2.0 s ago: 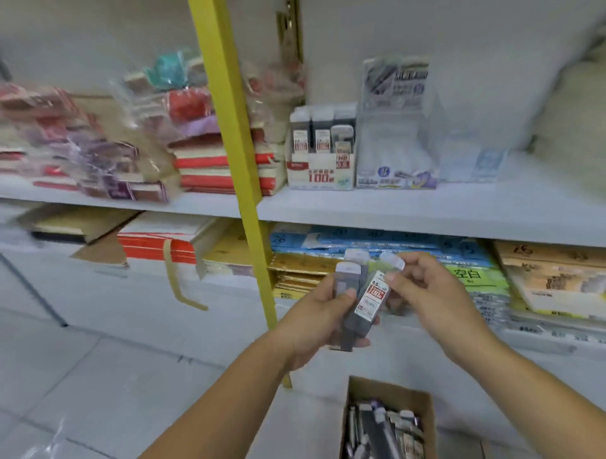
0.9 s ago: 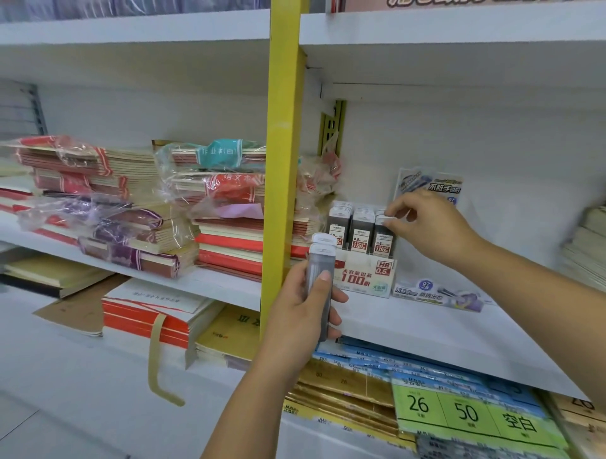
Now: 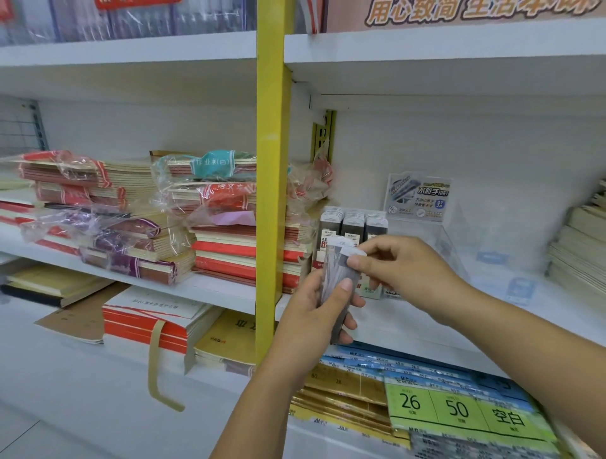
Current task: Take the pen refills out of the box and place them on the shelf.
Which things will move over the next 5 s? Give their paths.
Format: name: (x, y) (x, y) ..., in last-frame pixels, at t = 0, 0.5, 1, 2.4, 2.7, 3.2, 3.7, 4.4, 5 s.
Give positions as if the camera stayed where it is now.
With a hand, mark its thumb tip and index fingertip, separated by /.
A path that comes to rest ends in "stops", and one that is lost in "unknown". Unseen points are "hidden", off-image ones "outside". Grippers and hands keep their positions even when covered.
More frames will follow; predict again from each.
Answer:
grey refill case with white cap: (345, 284) (363, 263) (378, 233) hidden hidden hidden hidden hidden hidden
grey refill case with white cap: (331, 267) (330, 270) (321, 269) (379, 233) (375, 242) stops
left hand: (347, 276)/(357, 269) (352, 278)/(348, 263) (317, 280)/(330, 270) (352, 291)/(342, 252) (352, 294)/(343, 255) (377, 447)/(380, 413) outside outside outside
right hand: (346, 257)/(348, 260) (372, 237)/(369, 232) (382, 221)/(378, 207) (387, 219)/(378, 208) (382, 230)/(368, 216) (437, 398)/(426, 392) outside outside outside

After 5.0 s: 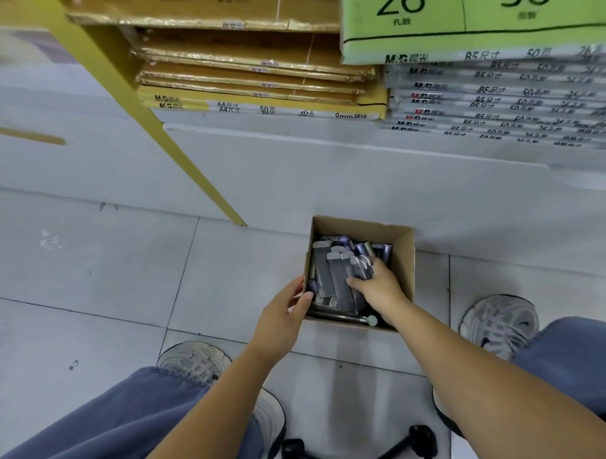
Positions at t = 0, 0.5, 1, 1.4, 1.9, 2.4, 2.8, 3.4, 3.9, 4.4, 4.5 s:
grey refill case with white cap: hidden (365, 267) (331, 64) hidden hidden hidden hidden hidden hidden hidden hidden
grey refill case with white cap: hidden (358, 267) (304, 69) hidden hidden hidden hidden hidden hidden hidden hidden
grey refill case with white cap: hidden (351, 267) outside hidden hidden hidden hidden hidden hidden hidden hidden
left hand: (308, 292)/(308, 275) (333, 283)/(315, 241) (365, 133)/(388, 131) unknown
right hand: (345, 278)/(357, 257) (342, 261)/(350, 238) unknown

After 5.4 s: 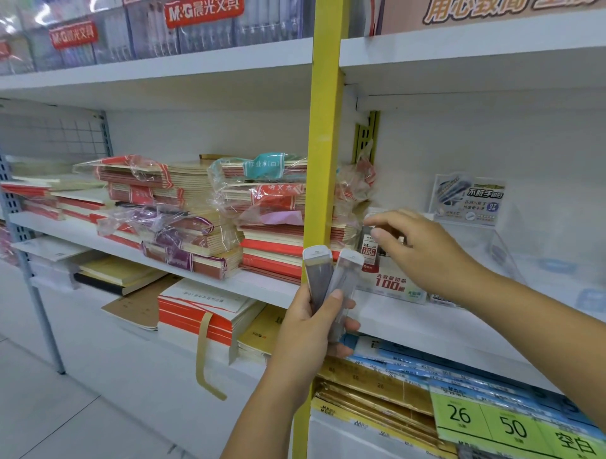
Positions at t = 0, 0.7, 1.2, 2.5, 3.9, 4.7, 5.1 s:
grey refill case with white cap: (345, 289) (379, 269) (376, 230) (369, 245) hidden hidden hidden
grey refill case with white cap: (318, 279) (323, 278) (318, 278) (407, 232) (371, 245) stops
grey refill case with white cap: (314, 275) (321, 273) (317, 273) (327, 282) (381, 272) (396, 247) (397, 247)
left hand: (338, 288)/(341, 276) (337, 287)/(347, 278) (332, 286)/(336, 277) (331, 288)/(342, 273) (386, 278)/(404, 260) (393, 291)/(389, 251) (403, 316)/(402, 276)
right hand: (371, 230)/(356, 219) (390, 244)/(388, 224) (375, 216)/(375, 199) (419, 213)/(428, 189) (382, 245)/(377, 234) (402, 225)/(397, 216) (436, 236)/(419, 217)

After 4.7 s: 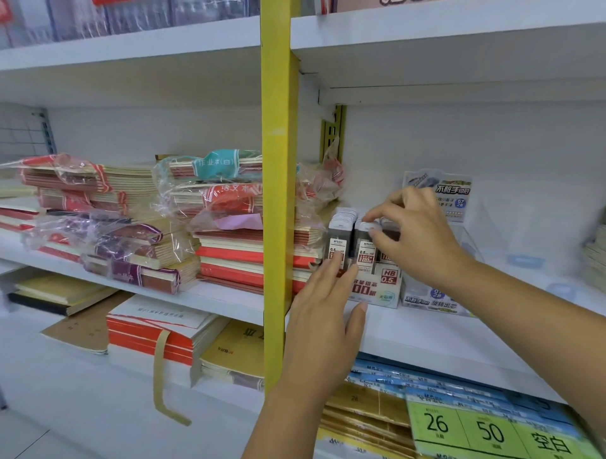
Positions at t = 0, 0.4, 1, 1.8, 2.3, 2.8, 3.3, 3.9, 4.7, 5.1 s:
grey refill case with white cap: hidden hidden hidden outside outside outside outside outside (426, 362) (418, 350)
grey refill case with white cap: hidden hidden hidden outside outside outside outside outside (372, 356) (360, 341)
grey refill case with white cap: hidden hidden hidden outside outside outside outside outside (399, 356) (388, 345)
grey refill case with white cap: hidden hidden hidden outside outside outside outside outside (395, 360) (384, 348)
left hand: (363, 297)/(357, 254) (373, 324)/(371, 281) outside outside outside outside outside outside (397, 360)/(412, 351) (383, 340)/(396, 337)
right hand: (370, 225)/(365, 215) (405, 236)/(387, 217) outside outside outside outside outside outside (393, 377)/(392, 360) (373, 373)/(387, 324)

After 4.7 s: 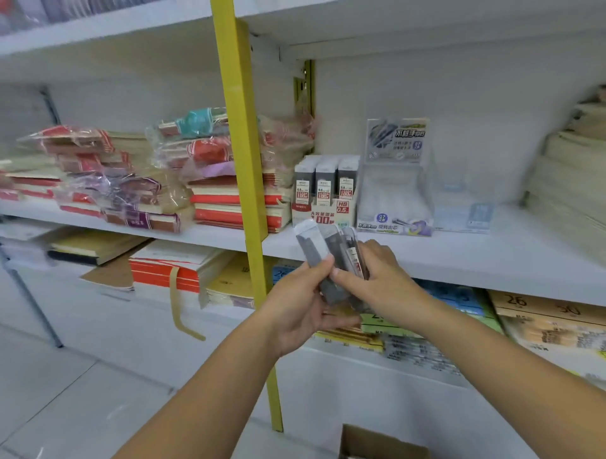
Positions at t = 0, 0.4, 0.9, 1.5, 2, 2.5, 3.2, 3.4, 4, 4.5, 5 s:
grey refill case with white cap: (353, 257) (346, 249) (348, 240) (321, 161) (324, 186) (313, 179) (313, 179) (313, 179) hidden hidden hidden
grey refill case with white cap: (317, 257) (307, 247) (310, 241) (261, 211) (276, 218) (303, 218) (313, 205) (319, 196) (320, 178) (321, 187) (310, 183)
grey refill case with white cap: (337, 257) (328, 249) (330, 251) (278, 221) (280, 220) (287, 224) (278, 224) (274, 224) (269, 222) (277, 222) (302, 218)
grey refill case with white cap: (334, 260) (326, 252) (328, 254) (278, 225) (285, 224) (284, 224) (277, 223) (273, 223) (269, 222) (276, 221) (292, 220)
left hand: (334, 259)/(350, 255) (326, 247)/(339, 247) (326, 243)/(335, 236) (278, 212)/(280, 206) (289, 218)/(281, 212) (313, 230)/(298, 219) (303, 231)/(287, 215) (291, 227)/(281, 217) (276, 222)/(275, 213) (284, 226)/(282, 209) (306, 228)/(303, 211)
right hand: (329, 268)/(334, 261) (313, 265)/(328, 235) (339, 245)/(343, 216) (324, 156)/(316, 127) (331, 176)/(326, 156) (311, 197)/(311, 182) (316, 183)/(323, 178) (332, 180)/(334, 161) (324, 168)/(318, 152) (331, 179)/(323, 156) (307, 204)/(305, 191)

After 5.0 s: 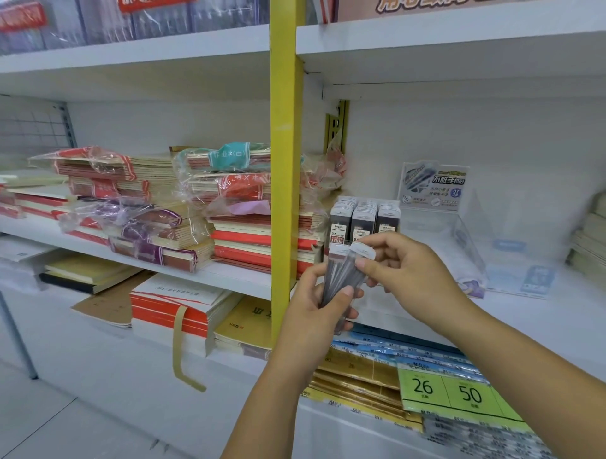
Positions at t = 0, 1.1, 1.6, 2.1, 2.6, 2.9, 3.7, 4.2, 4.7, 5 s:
grey refill case with white cap: (349, 274) (394, 223) (385, 233) (387, 218) (387, 218) hidden hidden hidden hidden hidden
grey refill case with white cap: (333, 273) (327, 270) (329, 268) (361, 266) (404, 223) (396, 212) (386, 239) (389, 251) hidden hidden
left hand: (349, 284)/(347, 264) (327, 276)/(333, 258) (331, 276)/(333, 261) (366, 279)/(360, 275) (370, 278)/(367, 244) (369, 282)/(363, 241) (378, 292)/(368, 253) outside outside outside
right hand: (354, 257)/(353, 242) (400, 211)/(388, 190) (392, 219)/(389, 204) (367, 246)/(361, 231) (417, 197)/(433, 174) (403, 187)/(408, 173) (402, 228)/(391, 207) outside outside outside

